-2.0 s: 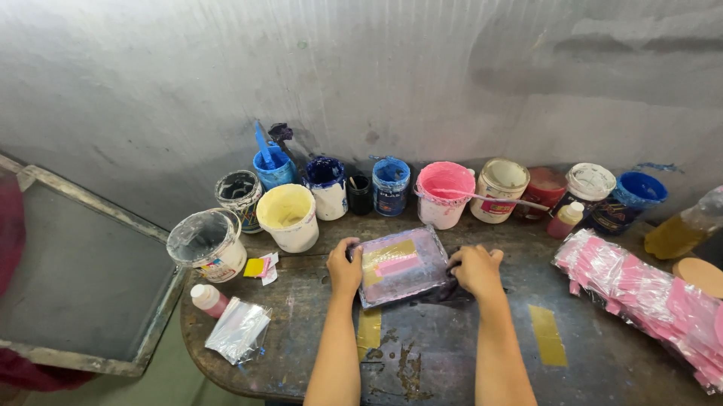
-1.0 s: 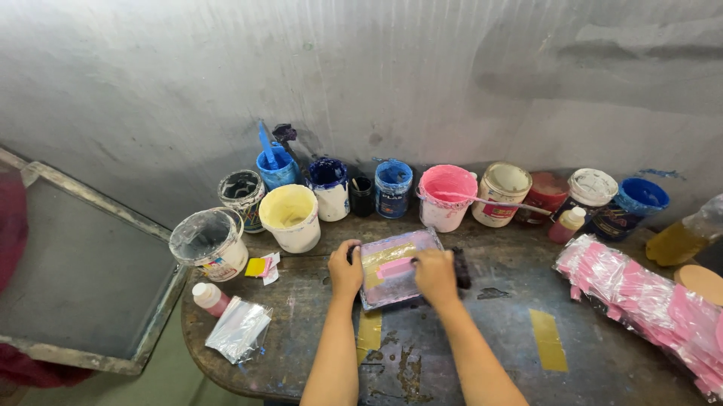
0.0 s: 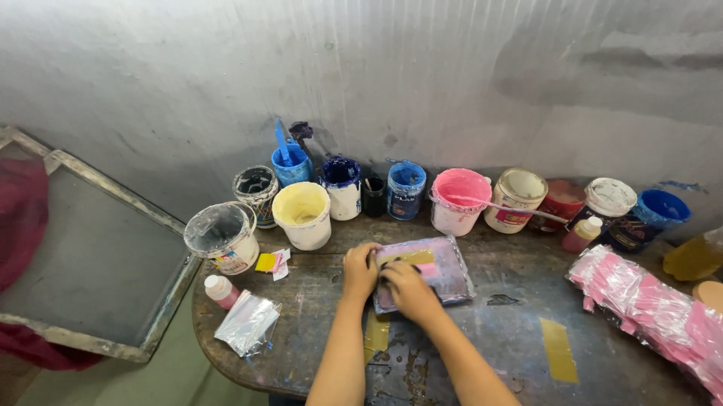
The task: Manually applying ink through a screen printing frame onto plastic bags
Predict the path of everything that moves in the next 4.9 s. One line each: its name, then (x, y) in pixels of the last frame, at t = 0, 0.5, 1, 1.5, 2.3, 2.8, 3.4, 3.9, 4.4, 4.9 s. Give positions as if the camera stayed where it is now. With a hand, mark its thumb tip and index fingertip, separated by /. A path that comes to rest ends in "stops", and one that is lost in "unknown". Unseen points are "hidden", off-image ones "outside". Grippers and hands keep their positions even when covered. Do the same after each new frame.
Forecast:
small screen printing frame with pink ink: (421, 274) (429, 275) (429, 277) (431, 275) (433, 276) (433, 276) (432, 275) (435, 274) stops
dark cleaning rag: (396, 274) (439, 268) (450, 266) (429, 268) (443, 269) (445, 268) (452, 270) (435, 253) (405, 256) (434, 251)
left hand: (373, 251)/(381, 248) (378, 253)/(391, 246) (378, 251)/(392, 243) (378, 250)/(389, 243) (379, 251)/(391, 244) (379, 251)/(391, 245) (379, 251)/(392, 245) stops
right hand: (391, 281)/(382, 272) (438, 250)/(437, 241) (458, 244)/(458, 234) (421, 256)/(418, 248) (444, 247)/(445, 244) (448, 246)/(449, 244) (461, 243)/(461, 241) (426, 251)/(425, 244) (399, 268)/(395, 255) (413, 259)/(411, 250)

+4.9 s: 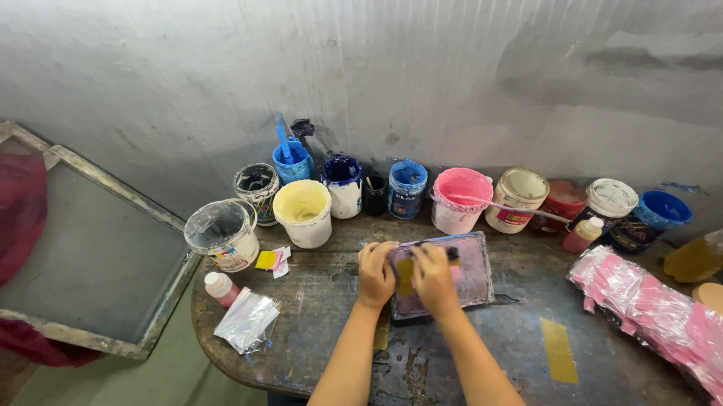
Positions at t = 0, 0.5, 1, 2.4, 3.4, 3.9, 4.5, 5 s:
small screen printing frame with pink ink: (439, 275) (441, 275) (433, 272) (407, 257) (402, 253) (398, 250) (386, 269) (372, 261)
dark cleaning rag: (435, 250) (407, 255) (461, 269) (400, 311) (448, 288) (443, 287) (452, 292) (401, 330)
left hand: (383, 256)/(398, 247) (385, 256)/(399, 243) (388, 247)/(384, 236) (357, 241)/(356, 232) (356, 242)/(355, 233) (350, 239)/(350, 231) (395, 326)/(410, 320) (383, 312)/(394, 293)
right hand: (414, 258)/(412, 249) (400, 263)/(397, 253) (470, 245)/(471, 237) (386, 299)/(382, 295) (449, 265)/(448, 262) (438, 270)/(436, 265) (444, 303)/(442, 266) (409, 307)/(402, 294)

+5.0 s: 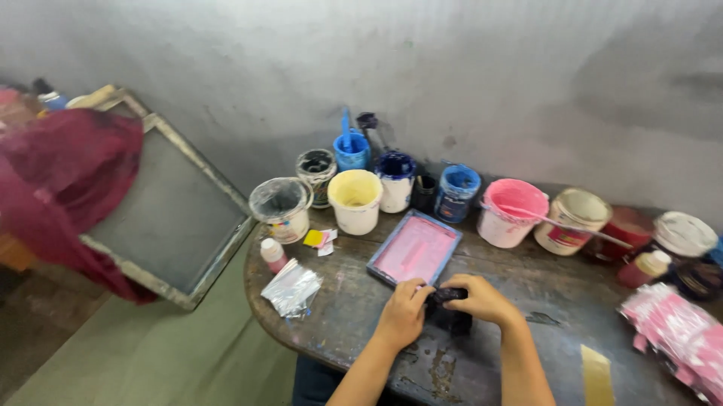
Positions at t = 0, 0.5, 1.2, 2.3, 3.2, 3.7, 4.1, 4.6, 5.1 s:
dark cleaning rag: (447, 307) (360, 294) (324, 295) (335, 296) stops
single clear plastic bag: hidden hidden hidden (309, 280) (311, 286) (348, 273) (362, 268) (463, 258) (497, 283)
left hand: (419, 305)/(432, 288) (333, 297)/(335, 285) (281, 289)/(280, 287) (317, 301)/(317, 288) (326, 310)/(338, 293) (323, 301)/(321, 283) (322, 297)/(325, 284) (324, 301)/(330, 289) (365, 262)/(374, 257)
right hand: (444, 306)/(438, 293) (359, 298)/(361, 282) (331, 288)/(332, 269) (333, 302)/(318, 283) (325, 302)/(321, 276) (372, 258)/(368, 255) (406, 242)/(396, 240) (511, 243)/(506, 237) (555, 269)/(557, 272)

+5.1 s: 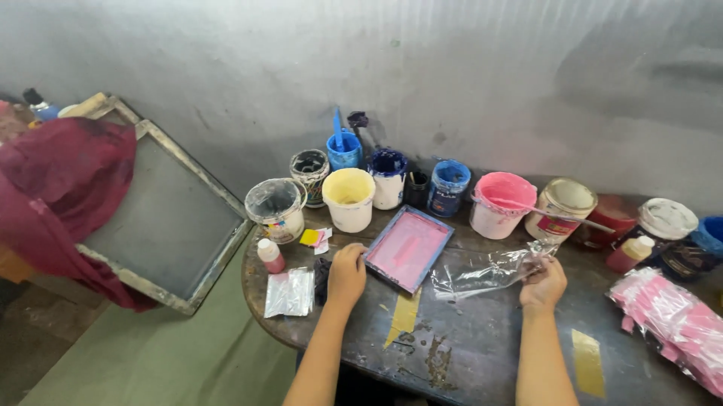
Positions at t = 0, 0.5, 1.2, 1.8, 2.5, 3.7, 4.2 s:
small screen printing frame with pink ink: (408, 248) (399, 252) (386, 255) stops
single clear plastic bag: (488, 273) (487, 266) (477, 266) (497, 273) (502, 250) (488, 273) (488, 274)
left hand: (358, 257)/(367, 251) (361, 258)/(358, 253) (435, 279)/(438, 265) (458, 268)/(450, 259) (443, 244)/(447, 242) (427, 258)/(432, 263) (483, 293)/(485, 274)
right hand: (544, 256)/(545, 259) (542, 257)/(543, 256) (526, 269)/(524, 260) (567, 268)/(562, 260) (558, 259)/(558, 260) (533, 281)/(539, 269) (535, 281)/(548, 272)

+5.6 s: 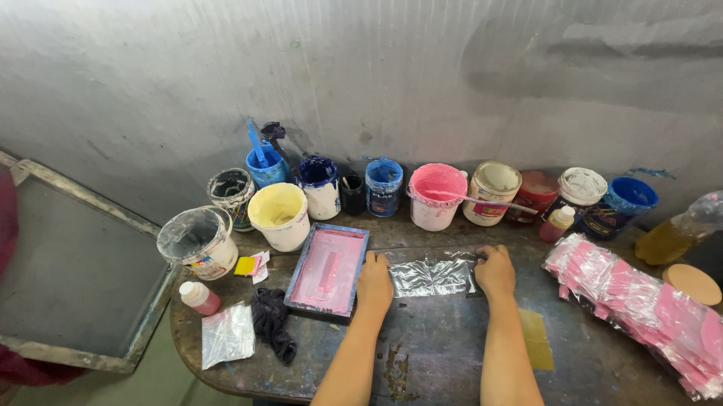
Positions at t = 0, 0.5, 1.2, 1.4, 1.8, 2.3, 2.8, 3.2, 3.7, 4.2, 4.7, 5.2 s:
single clear plastic bag: (433, 275) (438, 240) (436, 263) stops
left hand: (381, 273)/(384, 270) (384, 255)/(386, 252) (377, 267)/(383, 264) (395, 267)/(405, 247) (418, 283)/(401, 258) (423, 283)/(403, 258) (428, 285)/(412, 258) (413, 276)/(387, 253) (416, 281)/(394, 255) (414, 279)/(392, 255) (410, 277)/(391, 255) (414, 271)/(394, 253)
right hand: (480, 262)/(478, 254) (496, 239)/(493, 238) (492, 265)/(488, 254) (470, 247)/(468, 234) (425, 263)/(431, 239) (473, 247)/(494, 231) (422, 267)/(430, 244) (423, 266)/(431, 243) (422, 267)/(430, 244) (480, 256)/(501, 241) (476, 269)/(476, 253) (483, 263)/(482, 245)

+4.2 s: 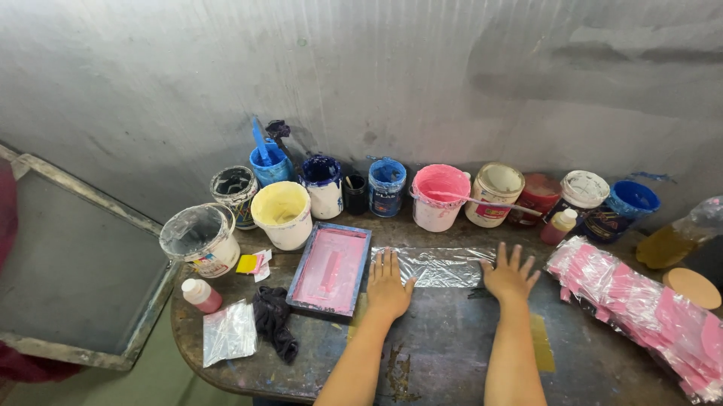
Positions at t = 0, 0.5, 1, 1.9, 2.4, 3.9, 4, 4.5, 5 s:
small screen printing frame with pink ink: (330, 270) (330, 270) (330, 270) (340, 269) (364, 251) (402, 249) (405, 250) stops
left hand: (415, 280)/(393, 255) (411, 277)/(392, 255) (415, 272)/(395, 254) (309, 271)/(302, 268) (332, 253)/(324, 255) (357, 264)/(361, 253) (361, 267)/(366, 256) (402, 288)/(398, 277) (394, 282)/(393, 276)
right hand: (481, 258)/(502, 244) (477, 270)/(476, 255) (484, 264)/(483, 247) (374, 288)/(370, 265) (409, 260)/(406, 240) (438, 258)/(436, 240) (443, 258)/(442, 241) stops

